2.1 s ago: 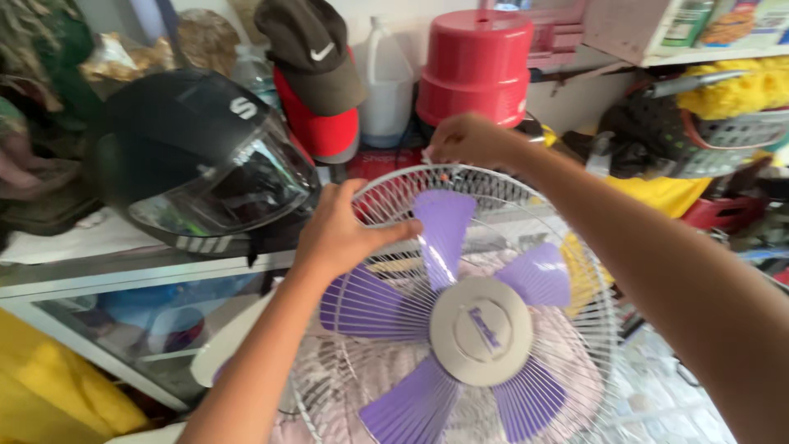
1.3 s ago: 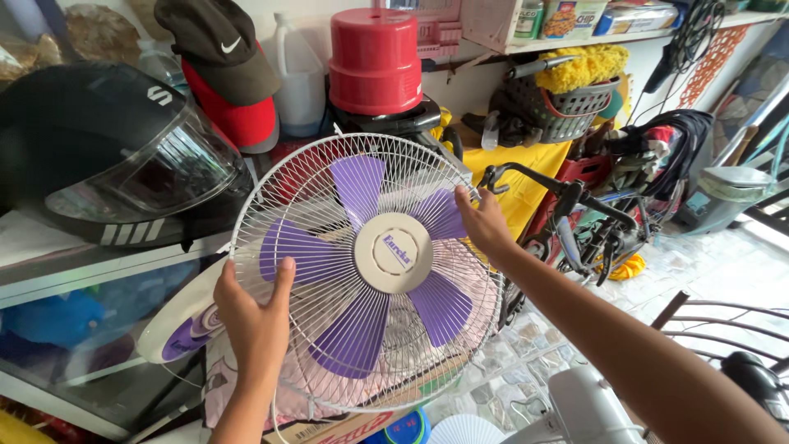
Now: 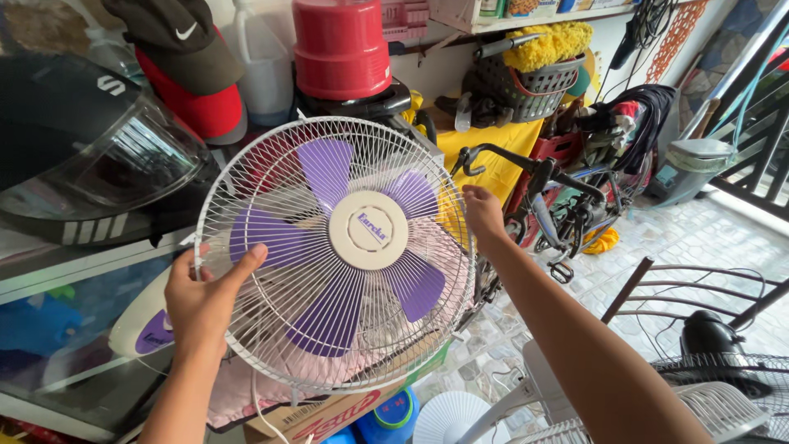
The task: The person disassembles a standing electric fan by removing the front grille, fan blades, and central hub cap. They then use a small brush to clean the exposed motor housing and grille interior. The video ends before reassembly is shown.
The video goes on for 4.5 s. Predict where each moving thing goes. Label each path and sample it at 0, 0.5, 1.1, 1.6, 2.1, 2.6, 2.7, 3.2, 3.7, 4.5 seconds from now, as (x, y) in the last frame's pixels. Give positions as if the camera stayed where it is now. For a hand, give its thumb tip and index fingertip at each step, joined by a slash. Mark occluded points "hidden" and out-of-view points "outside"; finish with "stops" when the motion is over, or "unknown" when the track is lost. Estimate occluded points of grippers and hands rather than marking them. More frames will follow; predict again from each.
white wire front grille with Eureka badge: (351, 247) (359, 253) (355, 237) (353, 236) (354, 238) (356, 240) (355, 238) (357, 241) (359, 240) (368, 235)
cream and purple fan body with rear grille: (339, 244) (344, 245) (341, 234) (339, 235) (340, 233) (340, 232) (341, 233) (341, 232) (345, 231) (349, 231)
left hand: (261, 254)/(211, 251) (271, 272)/(220, 274) (266, 231)/(214, 227) (264, 222)/(212, 221) (261, 224)/(218, 221) (266, 233)/(222, 233) (264, 228)/(219, 228) (264, 233)/(225, 234) (269, 225)/(227, 223) (221, 227)/(220, 217)
right hand: (469, 192)/(462, 190) (461, 172)/(453, 176) (460, 173)/(450, 180) (459, 175)/(449, 184) (454, 170)/(448, 182) (455, 170)/(449, 180) (456, 170)/(450, 180) (458, 171)/(448, 180) (461, 175)/(452, 180) (445, 179)/(442, 153)

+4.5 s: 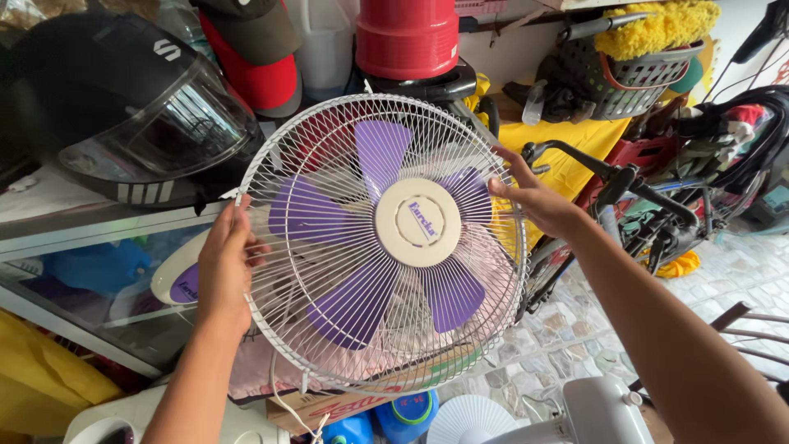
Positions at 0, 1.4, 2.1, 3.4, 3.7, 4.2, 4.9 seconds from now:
white wire front grille with Eureka badge: (397, 237) (393, 240) (392, 234) (406, 256) (442, 243) (373, 256) outside
cream and purple fan body with rear grille: (378, 228) (350, 239) (362, 234) (358, 229) stops
left hand: (242, 213)/(246, 200) (212, 218)/(250, 210) (236, 232)/(248, 235) (244, 243)/(269, 257) (284, 252)/(306, 274) (194, 259)/(219, 269) (151, 426)/(194, 420)
right hand: (494, 184)/(495, 152) (262, 340)/(269, 332) (531, 202)/(535, 205) (537, 227)/(529, 229) (571, 209)/(566, 212) (538, 214)/(532, 229) (468, 417)/(453, 403)

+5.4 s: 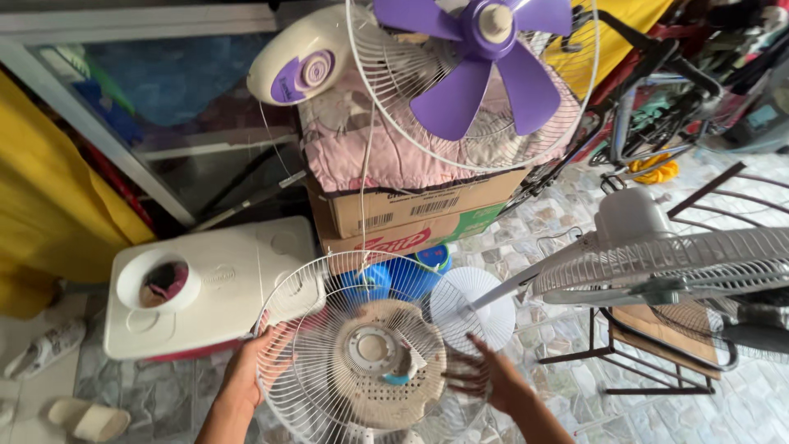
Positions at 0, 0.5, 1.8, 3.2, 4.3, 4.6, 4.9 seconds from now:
white wire front grille with Eureka badge: (370, 349) (312, 363) (282, 325) (260, 285) hidden hidden hidden
purple five-blade fan propeller: (489, 27) (489, 27) hidden hidden (464, 52) (461, 63) (464, 68)
small cream hub cap: (496, 22) (496, 22) hidden hidden (473, 49) (472, 59) (478, 52)
left hand: (269, 331)/(271, 318) (194, 381)/(198, 374) (227, 338)/(212, 334) (210, 309)/(197, 282) (444, 101)/(445, 32) (470, 97)/(472, 15) (471, 100)/(472, 33)
right hand: (477, 340)/(468, 334) (406, 348)/(404, 333) (322, 364)/(343, 341) (316, 293)/(334, 288) (475, 68)/(501, 70) (465, 61)/(491, 56) (469, 59)/(488, 54)

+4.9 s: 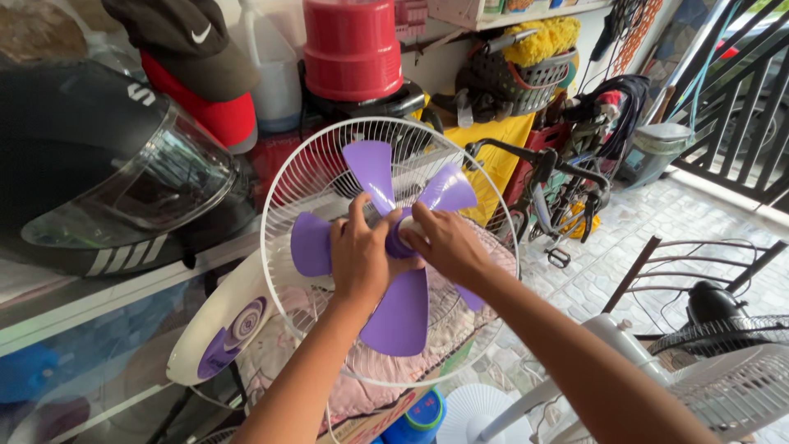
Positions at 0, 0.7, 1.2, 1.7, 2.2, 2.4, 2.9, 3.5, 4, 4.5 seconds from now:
right hand: (402, 233)/(417, 223) (403, 238)/(419, 217) (399, 231)/(419, 217) (398, 220)/(413, 219) (396, 222)/(413, 217) (400, 234)/(411, 214) (400, 219)/(421, 221) (422, 202)/(444, 247) (443, 195)/(437, 241) (420, 201)/(424, 213)

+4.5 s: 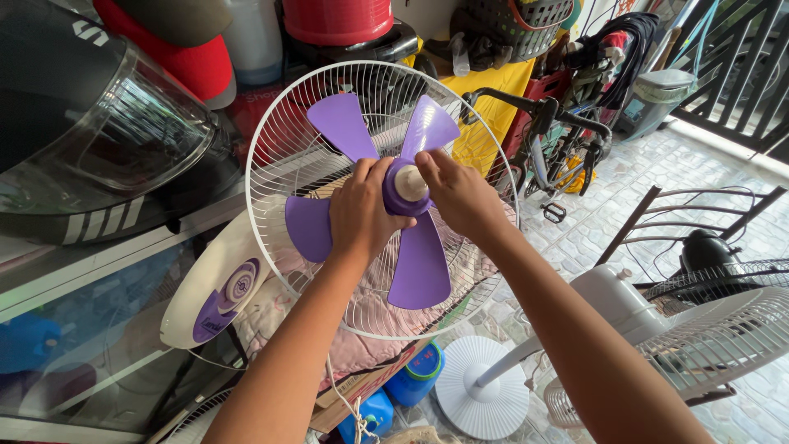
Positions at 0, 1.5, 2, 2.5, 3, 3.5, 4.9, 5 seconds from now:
purple five-blade fan propeller: (407, 189) (401, 188) (399, 189) (400, 191) (406, 189) (402, 188) (396, 198) (338, 218)
small cream hub cap: (412, 183) (442, 186) (439, 186) (437, 186) (434, 186) hidden hidden (380, 207)
left hand: (414, 227)/(390, 161) (413, 229)/(384, 150) (351, 202)/(354, 200) (379, 216)/(359, 217) (395, 232)/(363, 208) (354, 196)/(351, 198) (376, 208)/(366, 223) (313, 243)/(311, 252)
right hand: (423, 153)/(427, 167) (418, 188)/(419, 176) (397, 245)/(429, 175) (409, 233)/(417, 168) (426, 231)/(411, 156) (400, 241)/(414, 148) (400, 245)/(387, 154) (367, 267)/(340, 162)

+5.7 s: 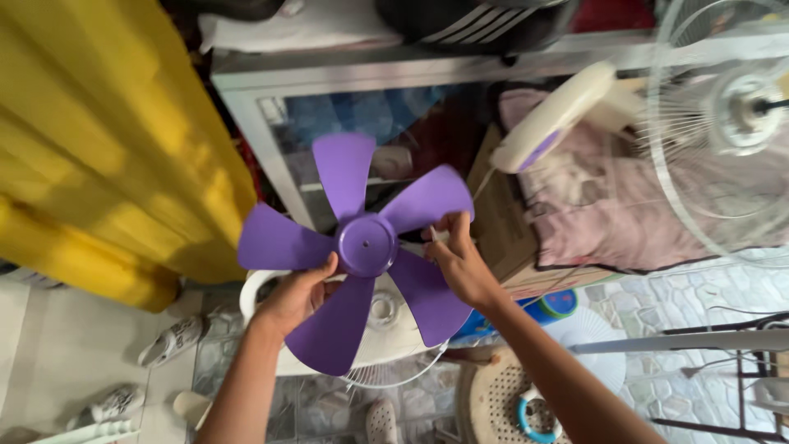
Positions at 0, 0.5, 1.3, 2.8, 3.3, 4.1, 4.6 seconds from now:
purple five-blade fan propeller: (366, 244) (379, 313) (378, 309) hidden (541, 282) stops
small cream hub cap: (441, 234) (424, 325) (424, 327) hidden hidden hidden hidden
white plastic grille lock nut: (752, 109) hidden hidden (756, 148) (745, 142) (768, 140) (769, 139)
cream and purple fan body with rear grille: (734, 113) (734, 113) hidden (745, 139) (710, 142) (733, 136) (738, 138)
left hand: (332, 259)/(345, 262) (362, 312)/(362, 328) (361, 308)/(352, 316) (711, 167)/(737, 105) (631, 57)/(635, 0) (651, 42)/(655, 8) (659, 35)/(659, 13)
right hand: (429, 245)/(441, 227) (411, 333)/(419, 320) (410, 326)/(428, 313) (716, 171)/(761, 142) (695, 127)/(747, 137) (712, 172)/(775, 119) (724, 172)/(757, 120)

